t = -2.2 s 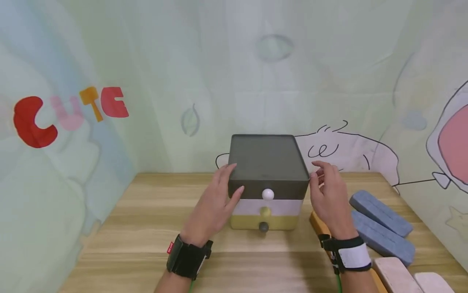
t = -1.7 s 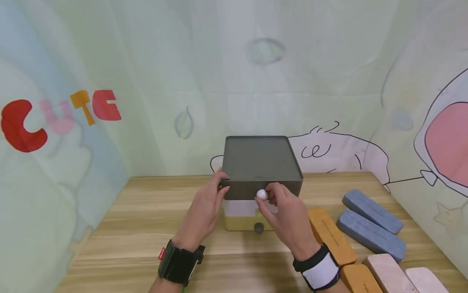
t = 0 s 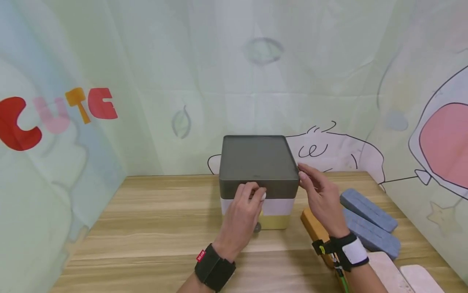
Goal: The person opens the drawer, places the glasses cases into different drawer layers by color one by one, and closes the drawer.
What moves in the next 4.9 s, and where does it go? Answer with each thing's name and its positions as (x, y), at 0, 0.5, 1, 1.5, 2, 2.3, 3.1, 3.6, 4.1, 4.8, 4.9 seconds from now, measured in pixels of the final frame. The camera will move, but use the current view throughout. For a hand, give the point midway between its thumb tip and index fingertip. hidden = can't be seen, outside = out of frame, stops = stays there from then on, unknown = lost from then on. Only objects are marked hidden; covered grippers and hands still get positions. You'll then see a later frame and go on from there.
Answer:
dark gray drawer with white knob: (265, 188) (265, 188) (265, 188) (265, 190) (264, 191) (263, 192) (263, 195) (263, 195) (263, 197) stops
left hand: (256, 196) (256, 196) (256, 196) (255, 198) (255, 201) (255, 205) (256, 207) (256, 211) (258, 217) (260, 224) (260, 225)

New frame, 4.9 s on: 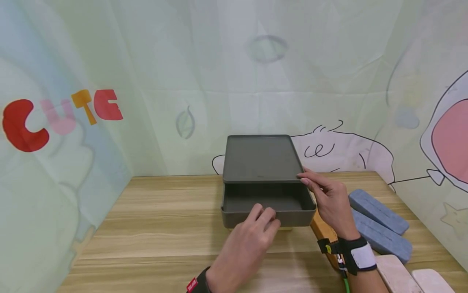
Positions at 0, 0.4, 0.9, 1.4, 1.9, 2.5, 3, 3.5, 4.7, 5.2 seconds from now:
dark gray drawer with white knob: (267, 202) (268, 204) (269, 207) (270, 211) (271, 215) (272, 220) stops
left hand: (265, 226) (265, 232) (267, 239) (269, 244) (273, 253) (278, 268) (287, 283) stops
right hand: (292, 177) (292, 177) (291, 177) (292, 177) (291, 177) (292, 177) (292, 174) (304, 188) (315, 226) (313, 224)

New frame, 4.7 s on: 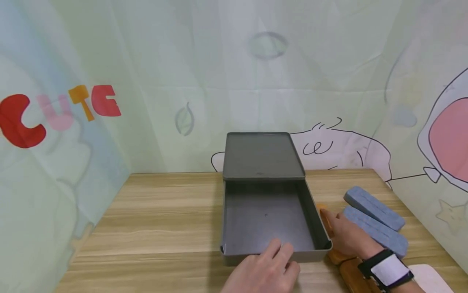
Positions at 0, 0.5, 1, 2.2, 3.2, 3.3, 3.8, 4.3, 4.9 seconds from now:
orange glasses case: (331, 228) (330, 226) (332, 225) (337, 212) (339, 195) (338, 194) (339, 188) (340, 182) (330, 178)
right hand: (313, 223) (311, 221) (314, 217) (321, 203) (325, 192) (325, 191) (325, 187) (325, 183) (317, 181)

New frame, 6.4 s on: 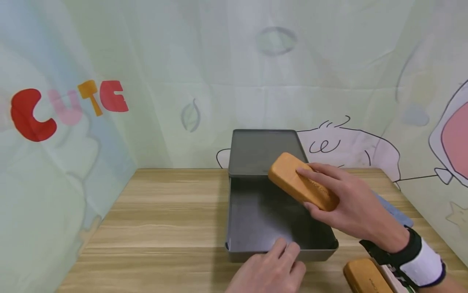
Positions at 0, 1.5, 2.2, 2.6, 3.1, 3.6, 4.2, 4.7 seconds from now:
orange glasses case: (303, 183) (274, 198) (272, 205) (272, 205) (273, 204) (273, 204) (272, 198) (272, 194)
right hand: (293, 188) (264, 204) (263, 212) (263, 211) (266, 212) (270, 211) (269, 207) (268, 201)

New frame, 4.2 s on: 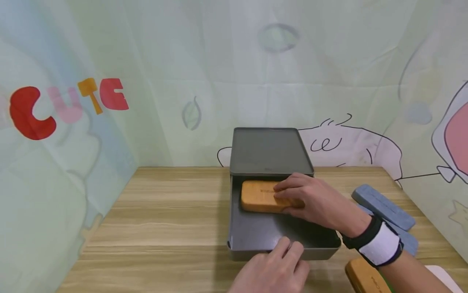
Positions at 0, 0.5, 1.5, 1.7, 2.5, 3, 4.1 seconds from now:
right hand: (270, 206) (269, 200) (268, 193) (268, 193) (297, 194) (322, 211) (346, 269)

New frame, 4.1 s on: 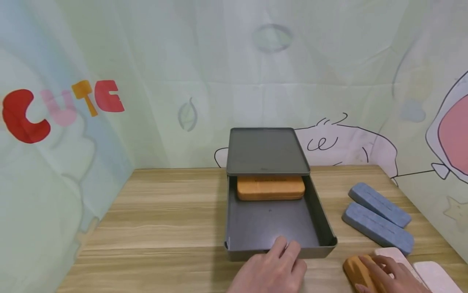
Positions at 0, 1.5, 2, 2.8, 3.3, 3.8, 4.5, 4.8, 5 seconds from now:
orange glasses case: (366, 277) hidden hidden (366, 262) (369, 253) (368, 239) (360, 224) (350, 218) (345, 214)

